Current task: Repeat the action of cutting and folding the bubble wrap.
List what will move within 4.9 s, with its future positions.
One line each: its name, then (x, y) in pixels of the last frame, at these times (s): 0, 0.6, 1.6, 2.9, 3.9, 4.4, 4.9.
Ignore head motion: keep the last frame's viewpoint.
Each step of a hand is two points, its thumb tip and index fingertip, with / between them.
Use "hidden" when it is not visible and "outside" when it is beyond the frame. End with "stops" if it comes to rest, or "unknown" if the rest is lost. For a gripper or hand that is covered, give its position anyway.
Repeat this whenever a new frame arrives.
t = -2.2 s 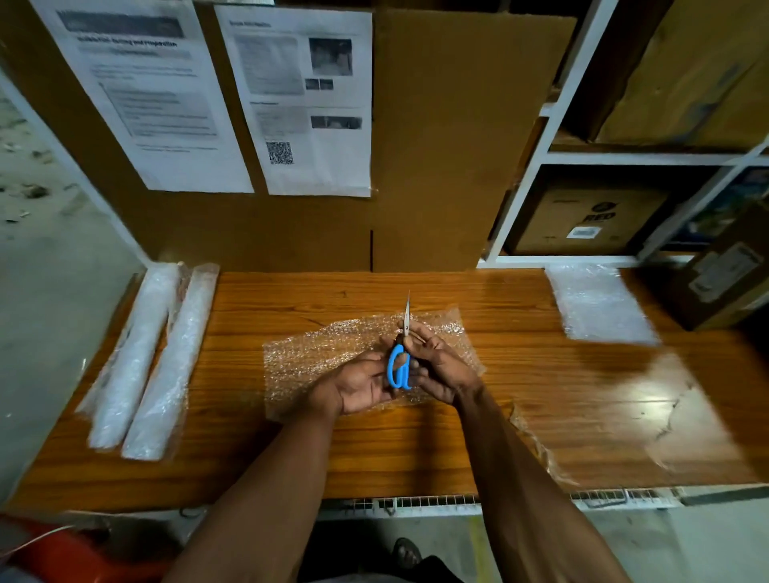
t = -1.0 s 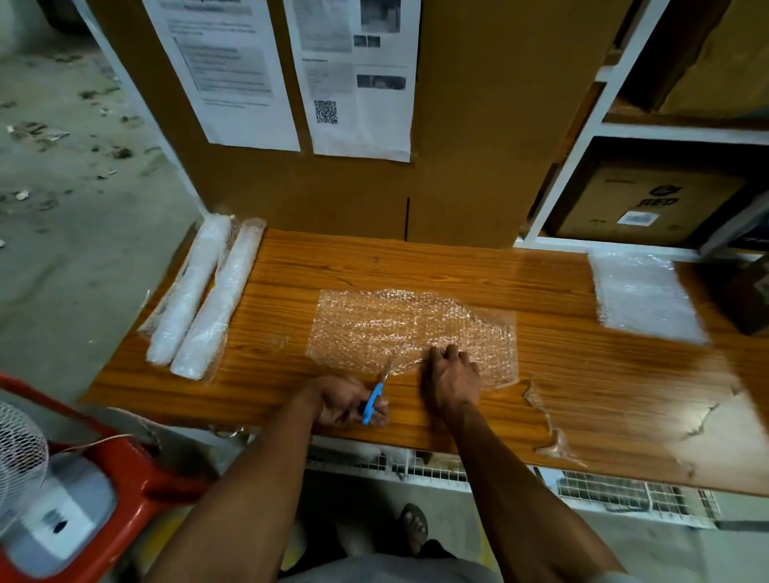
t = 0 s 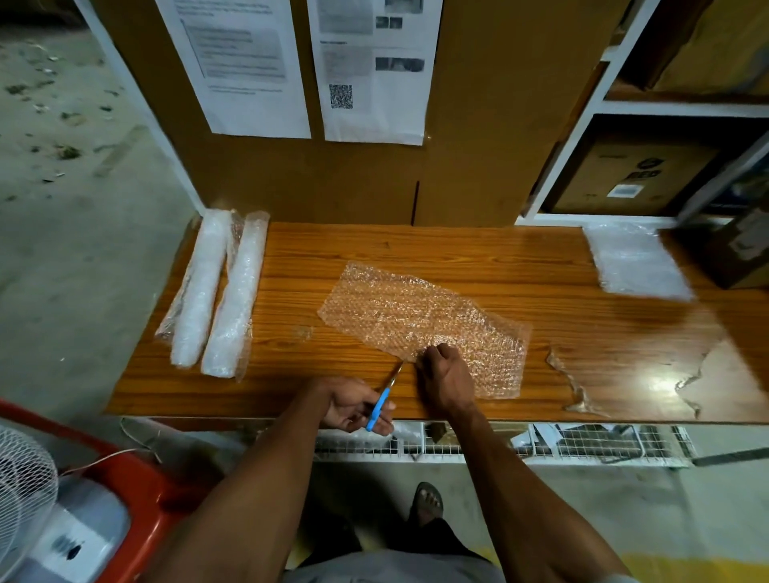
blue-handled scissors: (386, 394) (383, 391) (393, 388) (400, 375) (408, 359) (418, 344) (415, 343)
left hand: (393, 406)/(389, 419) (392, 401)/(388, 421) (397, 404)/(396, 413) (407, 383)/(403, 400) (410, 367)/(412, 380) (433, 346)/(422, 363) (418, 358)/(414, 364)
right hand: (421, 364)/(427, 361) (417, 361)/(428, 355) (418, 370)/(415, 366) (410, 367)/(433, 334) (423, 355)/(436, 325) (425, 359)/(437, 329) (430, 351)/(442, 323)

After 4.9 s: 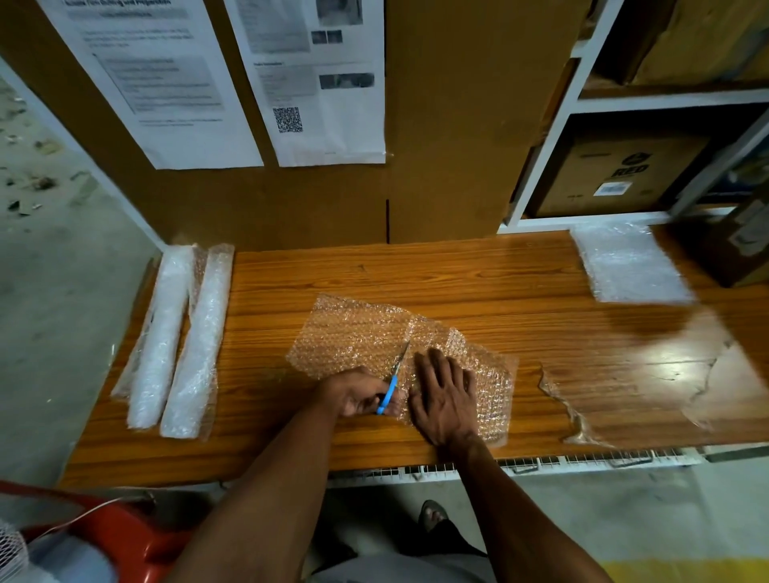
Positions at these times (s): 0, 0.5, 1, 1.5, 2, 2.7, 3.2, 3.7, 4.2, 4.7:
blue-handled scissors: (394, 380) (400, 375) (403, 366) (407, 362) (416, 350) (390, 333) (371, 352) (362, 369) stops
clear bubble wrap sheet: (387, 355) (386, 352) (384, 346) (384, 343) (381, 337) (347, 343) stops
clear bubble wrap sheet: hidden hidden hidden hidden hidden (457, 383) (453, 385) (453, 385) (464, 390) (478, 364)
left hand: (398, 399)/(394, 404) (415, 377)/(403, 400) (408, 383)/(403, 388) (419, 374)/(410, 385) (428, 358)/(420, 369) (381, 348)/(390, 349) (353, 358)/(348, 350) (359, 352)/(356, 351) (423, 375)/(412, 366) (445, 343)/(440, 339)
right hand: (411, 388)/(423, 354) (410, 390)/(424, 355) (412, 393)/(427, 355) (419, 383)/(436, 346) (419, 384)/(437, 348) (432, 380)/(451, 346) (454, 388)/(479, 363) (463, 401)/(498, 370) (509, 392)/(548, 381) (528, 355)/(521, 365)

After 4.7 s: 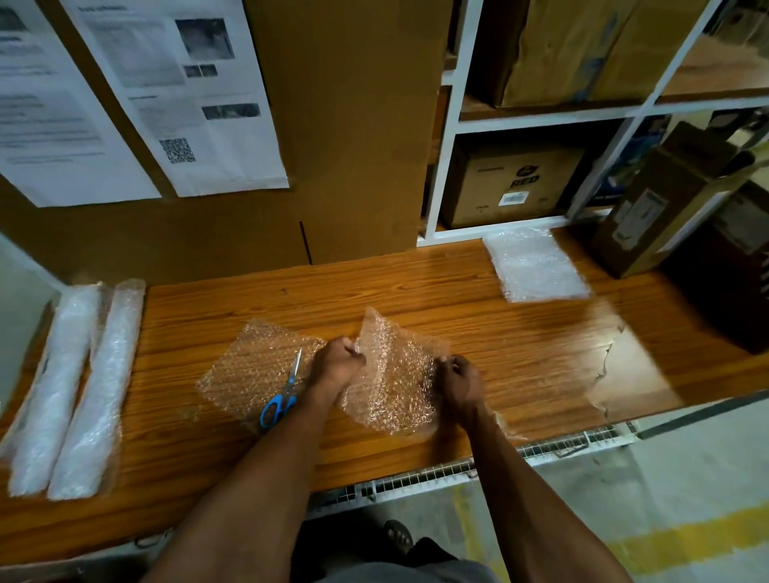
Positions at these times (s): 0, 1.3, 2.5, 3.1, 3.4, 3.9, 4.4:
clear bubble wrap sheet: (395, 375) (399, 374) (533, 261) stops
left hand: (363, 358)/(358, 355) (386, 363)/(372, 361) (523, 264)/(523, 249) (512, 263)/(512, 250) (491, 269)/(497, 260) (402, 317)/(412, 310) (307, 371)/(292, 358)
right hand: (442, 361)/(438, 371) (414, 380)/(418, 372) (551, 273)/(546, 242) (545, 269)/(539, 261) (553, 273)/(549, 259) (452, 315)/(447, 312) (317, 370)/(338, 361)

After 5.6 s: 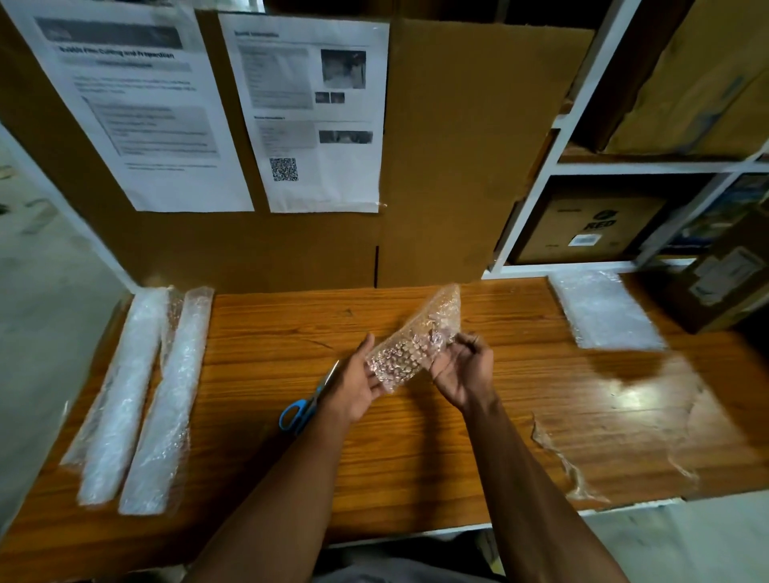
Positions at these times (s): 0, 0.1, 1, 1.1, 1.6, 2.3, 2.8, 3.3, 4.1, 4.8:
clear bubble wrap sheet: (416, 340) (414, 333) (416, 362) (418, 367) (446, 343) (505, 344) (576, 318) (607, 304) (598, 310) (603, 311)
left hand: (377, 338)/(389, 349) (386, 345)/(388, 340) (400, 347)/(400, 339) (403, 345)/(393, 330) (413, 346)/(419, 336) (466, 316)/(485, 318) (552, 301)/(569, 296) (601, 264)/(611, 259) (603, 275)/(610, 270) (612, 297)/(594, 276)
right hand: (456, 333)/(430, 327) (478, 328)/(431, 336) (453, 363)/(444, 361) (461, 356)/(452, 351) (491, 357)/(486, 356) (568, 323)/(549, 325) (619, 327)/(617, 310) (649, 318)/(657, 317) (644, 308)/(646, 295) (625, 314)/(631, 305)

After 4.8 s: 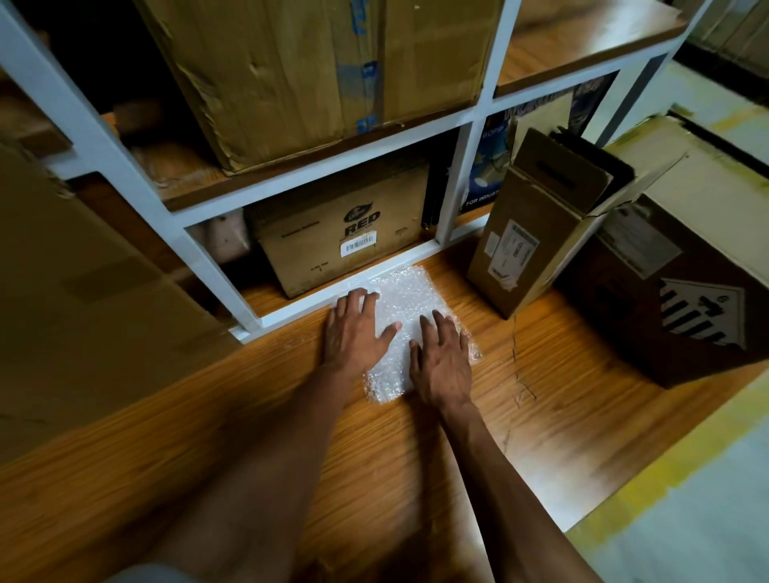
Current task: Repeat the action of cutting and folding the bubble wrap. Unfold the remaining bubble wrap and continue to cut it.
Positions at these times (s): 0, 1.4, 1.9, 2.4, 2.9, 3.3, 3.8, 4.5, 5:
blue-handled scissors: outside outside outside outside outside outside (205, 538) (350, 455) (347, 482)
bubble wrap roll: outside outside outside outside outside outside outside (218, 526) (156, 563)
left hand: (396, 322)/(375, 294) outside/(183, 574) outside outside outside outside outside (203, 575)/(205, 533) outside/(134, 566)
right hand: (415, 341)/(426, 319) outside/(229, 575) outside outside outside outside outside/(168, 577) (306, 517)/(318, 472) outside/(176, 545)

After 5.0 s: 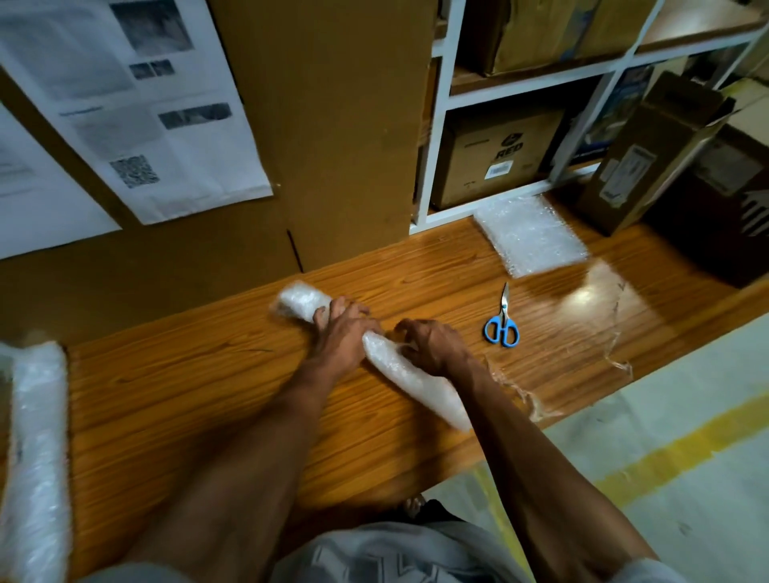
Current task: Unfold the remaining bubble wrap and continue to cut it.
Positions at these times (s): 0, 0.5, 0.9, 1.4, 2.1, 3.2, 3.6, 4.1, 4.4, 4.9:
bubble wrap roll: (375, 351) (347, 379) (314, 372) (328, 378) (333, 369) (348, 363) (346, 357) (335, 358) (331, 359) (318, 361)
left hand: (366, 340)/(382, 332) (362, 388)/(345, 341) (305, 375)/(293, 351) (326, 387)/(332, 348) (330, 372)/(338, 338) (360, 314)/(360, 288) (369, 319)/(358, 282) (359, 333)/(334, 291) (345, 374)/(334, 313) (335, 397)/(330, 342)
right hand: (402, 350)/(400, 331) (387, 390)/(384, 398) (402, 373)/(409, 383) (408, 356)/(417, 329) (418, 325)/(420, 299) (436, 285)/(434, 282) (409, 291)/(416, 279) (399, 317)/(411, 290) (393, 357)/(404, 326) (389, 383)/(406, 352)

